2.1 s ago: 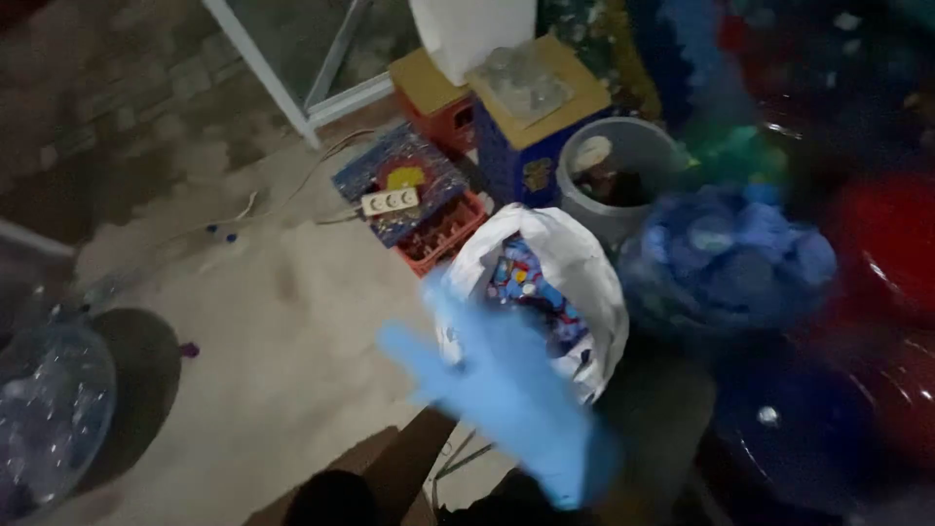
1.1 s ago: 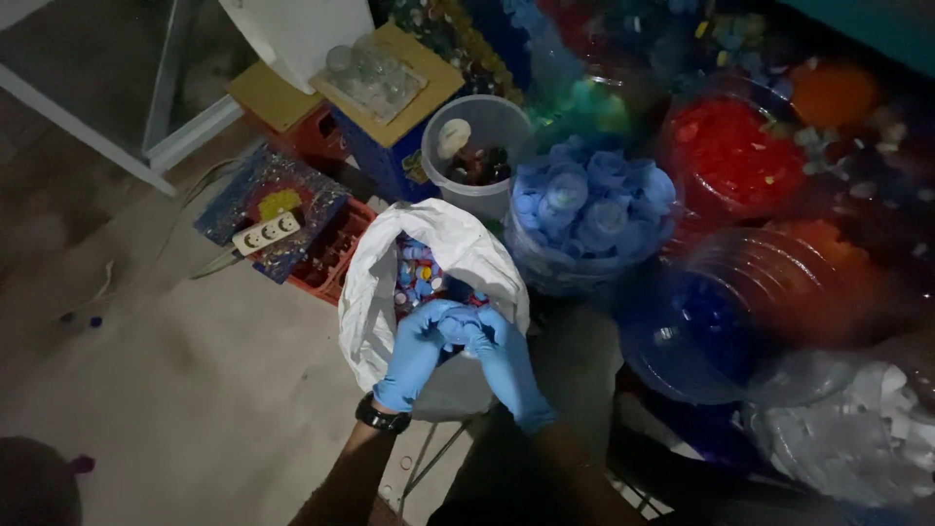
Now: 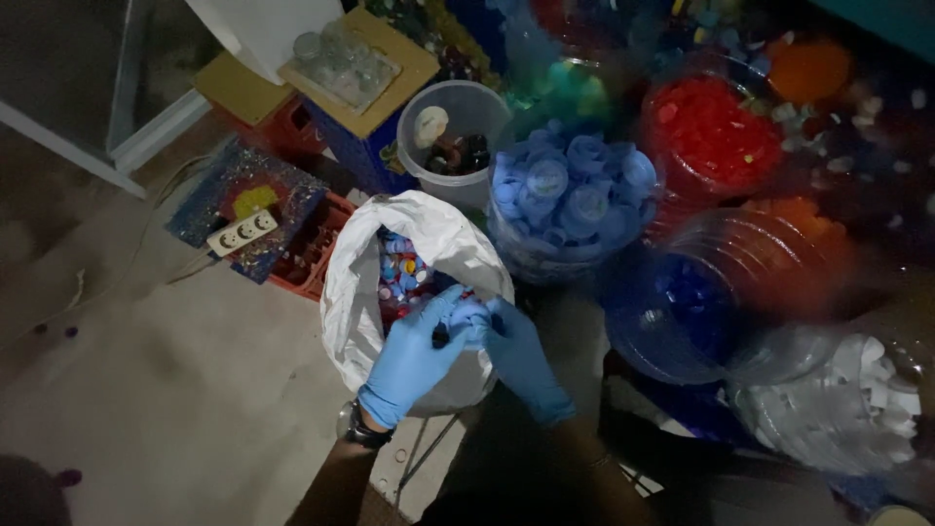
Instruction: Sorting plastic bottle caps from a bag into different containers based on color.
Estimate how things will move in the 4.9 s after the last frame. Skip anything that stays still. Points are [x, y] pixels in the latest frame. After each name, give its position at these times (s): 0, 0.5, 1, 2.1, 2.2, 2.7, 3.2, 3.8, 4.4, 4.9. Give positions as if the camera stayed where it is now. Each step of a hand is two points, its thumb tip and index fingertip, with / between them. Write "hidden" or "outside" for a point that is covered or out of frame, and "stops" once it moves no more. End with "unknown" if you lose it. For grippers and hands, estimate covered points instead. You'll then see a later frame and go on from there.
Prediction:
large light blue cap: [467, 320] [470, 321] [470, 327] [636, 165] [634, 166] [644, 165] stops
left hand: [469, 330]/[462, 286] [456, 319]/[462, 292] [461, 324]/[466, 295] [420, 302]/[417, 297] [434, 318]/[429, 303] [414, 312]/[413, 304] [401, 278]/[408, 258] [424, 296]/[421, 284] [418, 290]/[415, 285] [416, 289]/[422, 280]
right hand: [470, 318]/[473, 322] [476, 323]/[469, 329] [483, 324]/[476, 321] [593, 209]/[596, 165] [577, 212]/[586, 165] [674, 444]/[671, 419] [670, 452]/[662, 437] [658, 449]/[655, 434] [649, 442]/[649, 437] [646, 448]/[644, 440]

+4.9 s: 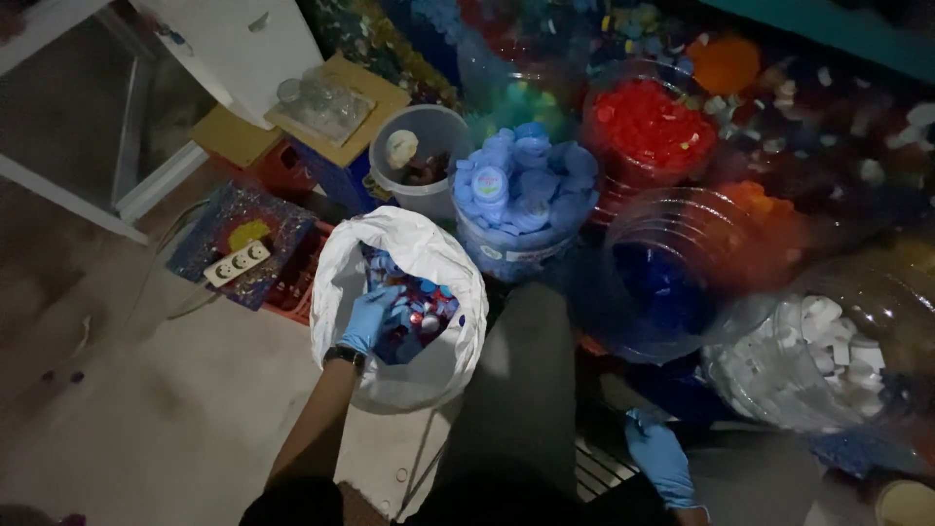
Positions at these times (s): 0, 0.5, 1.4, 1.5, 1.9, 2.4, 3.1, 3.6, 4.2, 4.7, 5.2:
small white cap: hidden [400, 295] [409, 294] [411, 297] [407, 295] [464, 282] [869, 327] hidden hidden hidden hidden
left hand: [397, 297]/[403, 289] [402, 307]/[404, 289] [412, 306]/[415, 278] [417, 308]/[416, 284] [415, 300]/[412, 294] [481, 291]/[483, 285] [840, 336]/[858, 332] [767, 211]/[785, 192] [522, 213]/[532, 207] [429, 309]/[428, 298] [424, 326]/[439, 315]

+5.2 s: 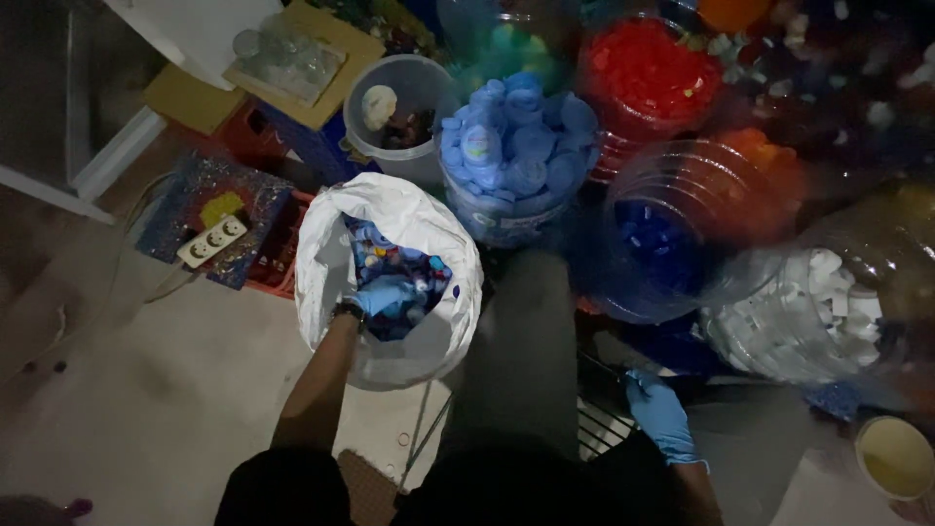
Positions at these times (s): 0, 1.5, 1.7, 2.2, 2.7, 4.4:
bright blue cap: hidden [421, 220] [419, 219] [389, 250] [482, 119] [492, 74]
left hand: [415, 293]/[429, 281] [406, 239]/[408, 233] [400, 239]/[402, 225] [376, 256]/[388, 262] [454, 109]/[446, 127] [599, 155]/[606, 145]

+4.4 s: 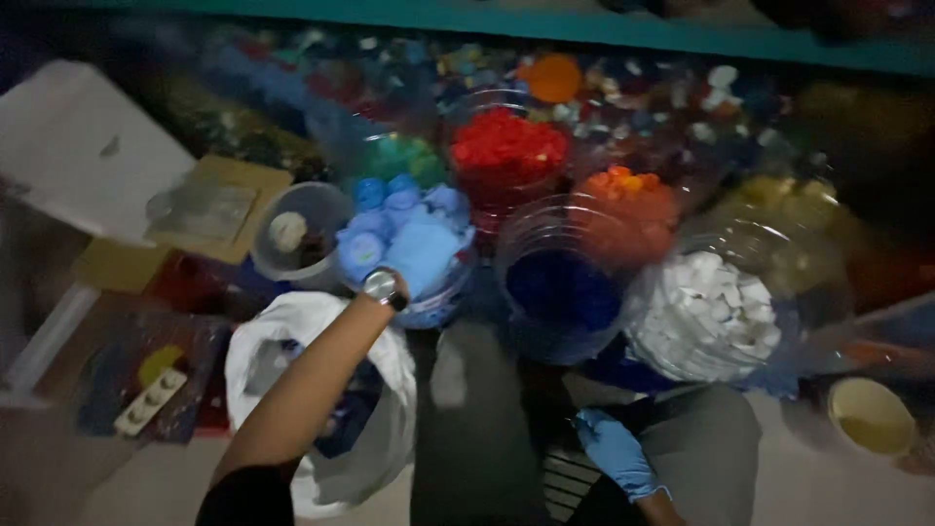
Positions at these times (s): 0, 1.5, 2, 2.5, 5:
left hand: [464, 238]/[469, 228] [523, 149]/[521, 143] [547, 154]/[544, 129] [548, 160]/[535, 136] [560, 158]/[559, 120]

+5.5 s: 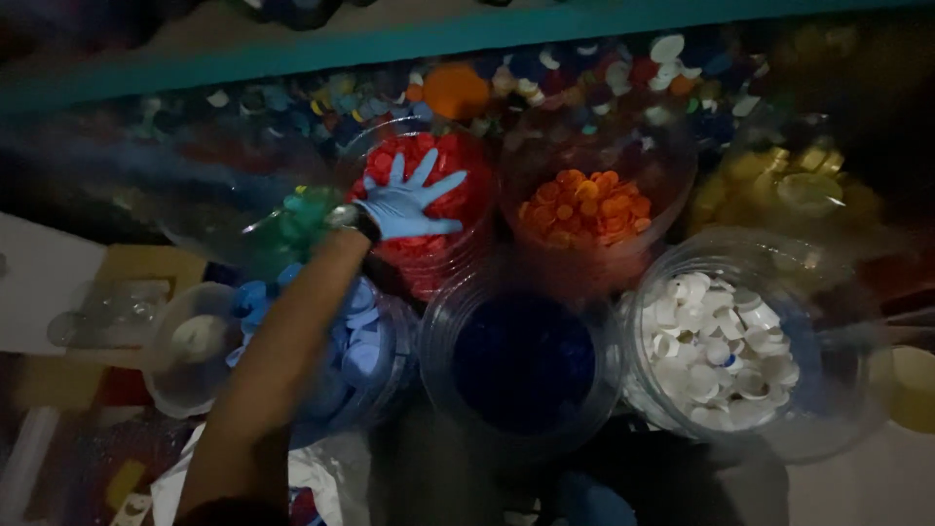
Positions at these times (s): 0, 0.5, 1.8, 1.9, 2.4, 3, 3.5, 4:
large light blue cap: hidden hidden hidden hidden outside outside [299, 493] [337, 315]
left hand: [452, 216]/[457, 168] [417, 222]/[419, 196] [306, 514]/[319, 517] [306, 524]/[321, 511] outside outside outside outside

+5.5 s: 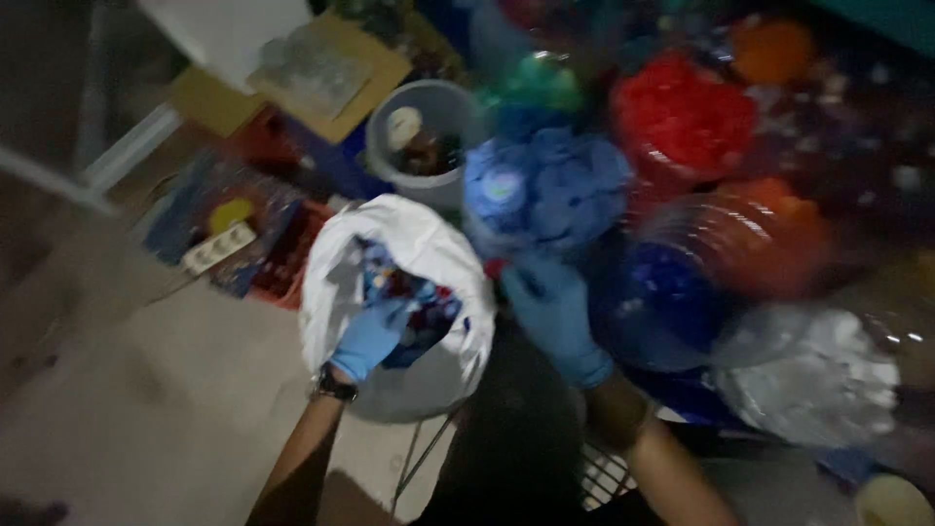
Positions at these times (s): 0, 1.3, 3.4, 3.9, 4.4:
left hand: [412, 311]/[414, 303] [398, 309]/[392, 314] [456, 293]/[445, 280] [439, 297]/[439, 279] [409, 302]/[428, 288]
right hand: [503, 275]/[508, 263] [643, 433]/[627, 425] [644, 417]/[628, 410] [636, 427]/[630, 414] [638, 430]/[630, 415]

